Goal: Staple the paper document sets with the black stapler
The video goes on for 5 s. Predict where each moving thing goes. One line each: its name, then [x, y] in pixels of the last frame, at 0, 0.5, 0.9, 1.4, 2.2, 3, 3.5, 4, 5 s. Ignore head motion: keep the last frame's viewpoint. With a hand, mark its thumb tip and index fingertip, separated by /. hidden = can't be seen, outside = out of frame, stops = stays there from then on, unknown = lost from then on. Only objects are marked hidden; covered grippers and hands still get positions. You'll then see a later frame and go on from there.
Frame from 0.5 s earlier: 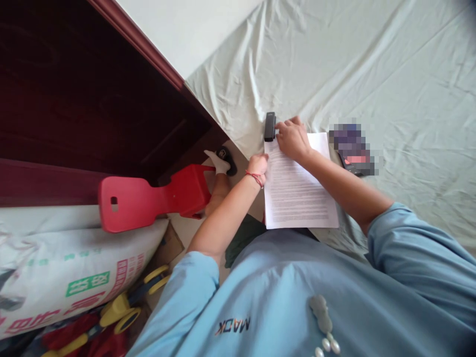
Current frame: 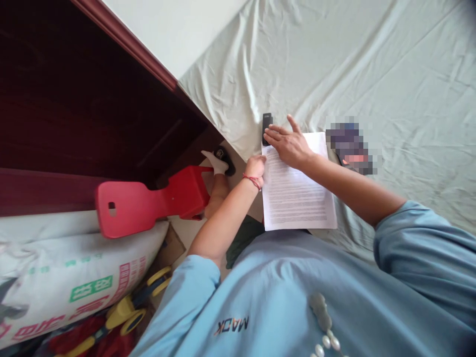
stack of printed paper documents: [297, 182] [304, 194] [304, 195] [303, 194] [304, 194] [309, 193] [307, 193] stops
right hand: [276, 142]/[260, 138] [292, 151]/[281, 150] [307, 176]/[297, 175] [305, 177]/[296, 175] [305, 177]/[296, 175] [319, 169]/[308, 170] [316, 174]/[309, 175] stops

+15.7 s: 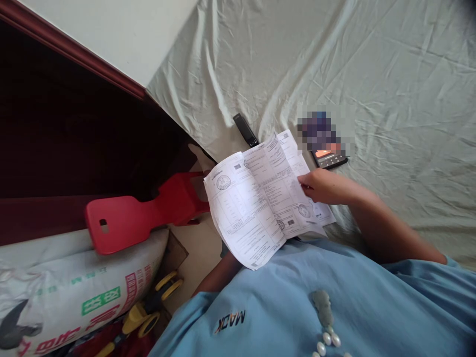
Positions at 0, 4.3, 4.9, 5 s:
stack of printed paper documents: [266, 196] [277, 200] stops
right hand: [301, 190]/[299, 195] [287, 194]/[276, 189] [302, 196]/[306, 195] [303, 195]/[307, 195]

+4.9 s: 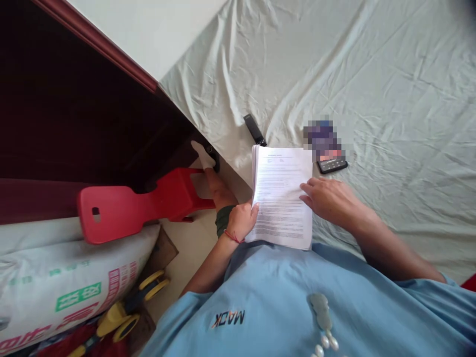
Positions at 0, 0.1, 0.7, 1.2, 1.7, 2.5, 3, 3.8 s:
stack of printed paper documents: [281, 196] [281, 196] [279, 192] [265, 179] [261, 182] [278, 182] [281, 192] [284, 195]
left hand: [255, 204]/[253, 209] [256, 204]/[254, 209] [263, 202]/[264, 199] [250, 193]/[243, 175] [252, 190]/[247, 181] [265, 188]/[263, 180] [262, 172]/[261, 167] [258, 171]/[262, 172]
right hand: [304, 196]/[307, 196] [304, 194]/[308, 195] [303, 183]/[305, 175] [294, 190]/[286, 183] [294, 191]/[286, 186] [296, 179]/[285, 180] [306, 172]/[310, 155] [273, 153]/[263, 146]

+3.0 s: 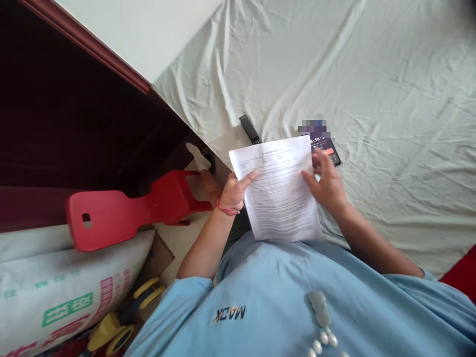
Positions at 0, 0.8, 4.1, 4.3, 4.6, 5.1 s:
stack of printed paper documents: [278, 190] [282, 193] hidden hidden [280, 183] [282, 181]
right hand: [301, 170]/[305, 154] [269, 152]/[259, 146] [257, 142]/[240, 136] [256, 144]/[240, 137] [257, 147]/[241, 137] [258, 148]/[241, 137]

